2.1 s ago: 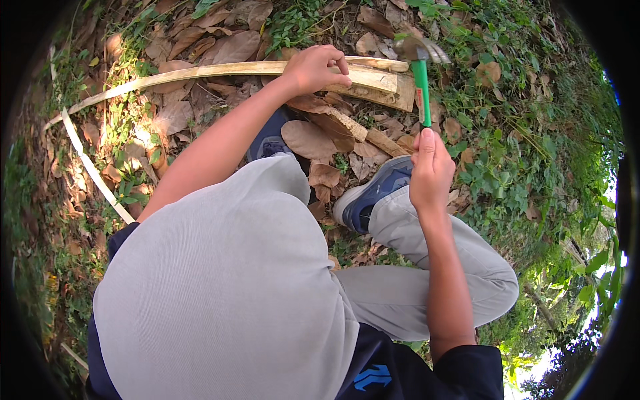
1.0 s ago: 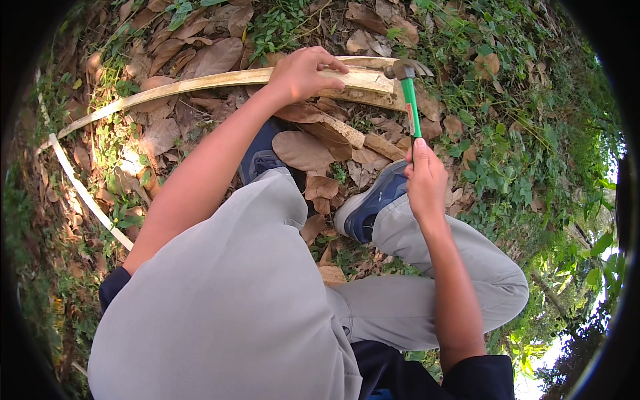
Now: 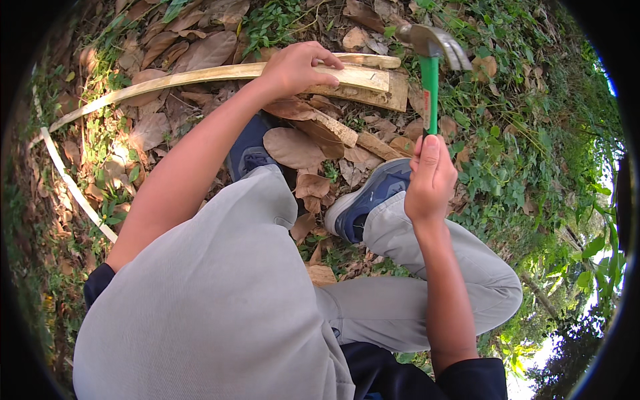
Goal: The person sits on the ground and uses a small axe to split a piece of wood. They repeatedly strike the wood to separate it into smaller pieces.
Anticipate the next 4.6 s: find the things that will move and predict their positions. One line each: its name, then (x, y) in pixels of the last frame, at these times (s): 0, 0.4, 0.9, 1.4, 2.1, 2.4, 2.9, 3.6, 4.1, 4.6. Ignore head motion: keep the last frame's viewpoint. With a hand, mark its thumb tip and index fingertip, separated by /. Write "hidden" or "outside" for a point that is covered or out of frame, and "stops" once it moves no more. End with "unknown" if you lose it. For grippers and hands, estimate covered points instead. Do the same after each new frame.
claw hammer with green and black handle: (430, 102) (434, 102) (406, 107) (391, 111) (430, 94) (441, 93) (444, 94) (416, 101) (439, 98) (435, 93)
right hand: (428, 136)/(412, 154) (429, 136)/(412, 155) (416, 138)/(406, 156) (408, 139)/(403, 161) (430, 132)/(414, 153) (442, 129)/(424, 153) (441, 132)/(421, 154) (425, 135)/(412, 157) (439, 131)/(419, 155) (439, 127)/(418, 152)

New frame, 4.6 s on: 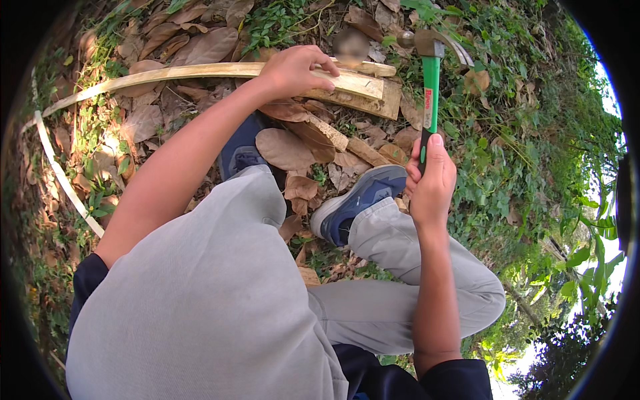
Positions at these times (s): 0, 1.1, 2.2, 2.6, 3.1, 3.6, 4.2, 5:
claw hammer with green and black handle: (430, 104) (399, 115) (426, 109) (422, 109) (397, 112) (393, 120) (475, 104) (517, 123)
right hand: (431, 137)/(409, 161) (414, 141)/(399, 166) (414, 139)/(402, 162) (410, 138)/(402, 156) (401, 138)/(398, 161) (400, 145)/(391, 169) (463, 141)/(441, 157) (488, 156)/(454, 158)

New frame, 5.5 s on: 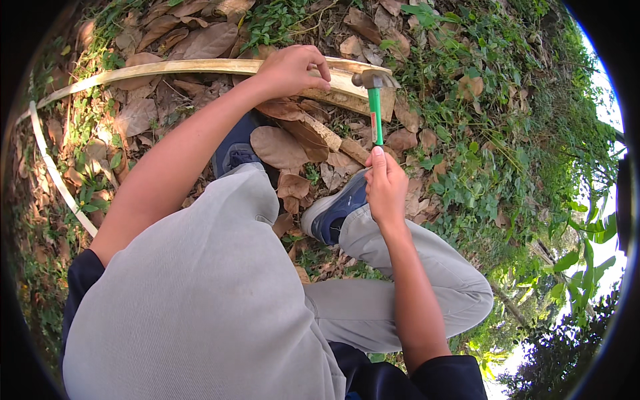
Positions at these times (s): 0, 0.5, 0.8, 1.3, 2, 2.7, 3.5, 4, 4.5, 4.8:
claw hammer with green and black handle: (376, 120) (405, 112) (423, 105) (388, 116) (409, 115) (461, 146) (402, 111) (513, 153) (419, 103) (455, 123)
right hand: (379, 149)/(369, 167) (406, 144)/(395, 164) (422, 144)/(406, 162) (397, 147)/(383, 164) (413, 152)/(397, 167) (441, 174)/(419, 170) (409, 150)/(394, 159) (480, 163)/(444, 159) (420, 141)/(404, 167) (436, 150)/(410, 163)

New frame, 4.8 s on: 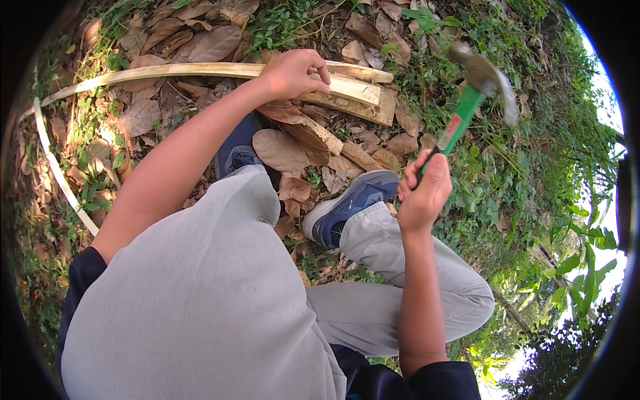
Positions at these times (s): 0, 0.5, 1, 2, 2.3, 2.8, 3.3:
claw hammer with green and black handle: (455, 126) (462, 117) (397, 119) (528, 169) (378, 125) (521, 153) (525, 129)
right hand: (436, 153)/(411, 166) (446, 153)/(418, 164) (402, 147)/(390, 168) (492, 187)/(449, 173) (388, 152)/(375, 172) (489, 167)/(451, 161) (501, 168)/(461, 158)

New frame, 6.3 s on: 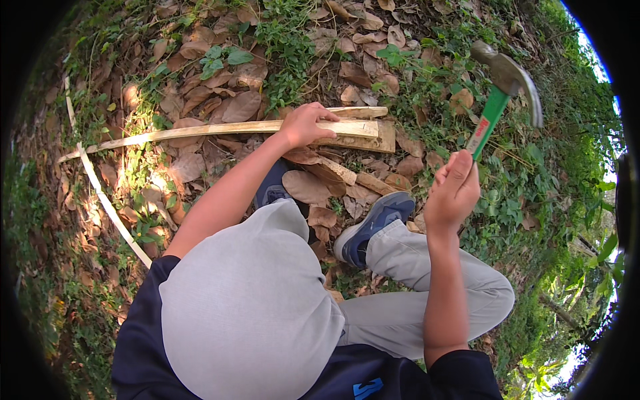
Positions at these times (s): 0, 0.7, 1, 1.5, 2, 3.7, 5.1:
claw hammer with green and black handle: (484, 126) (502, 130) (409, 129) (386, 151) (484, 123) (409, 125) (410, 125)
right hand: (464, 151)/(443, 165) (483, 153)/(459, 165) (410, 155)/(406, 175) (392, 165)/(396, 182) (459, 151)/(439, 166) (402, 155)/(399, 170) (415, 155)/(400, 177)

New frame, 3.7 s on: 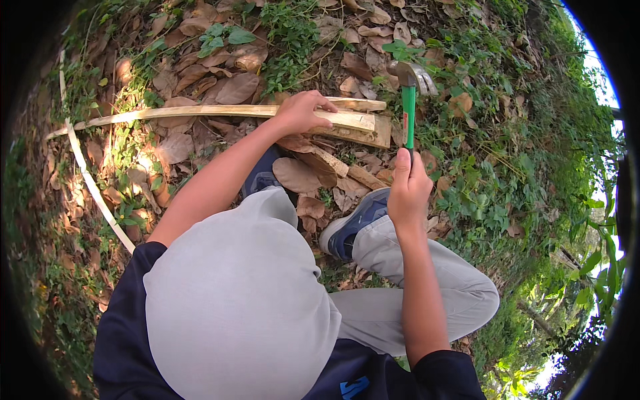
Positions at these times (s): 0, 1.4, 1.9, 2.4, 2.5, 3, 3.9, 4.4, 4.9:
claw hammer with green and black handle: (408, 122) (410, 122) (384, 137) (383, 142) (403, 122) (386, 133) (398, 129) (396, 131) (375, 120)
right hand: (399, 151)/(395, 166) (412, 153)/(395, 173) (392, 159)/(382, 178) (390, 160)/(382, 179) (407, 153)/(391, 171) (393, 160)/(383, 177) (400, 155)/(388, 171) (395, 153)/(395, 156) (230, 124)/(231, 110)

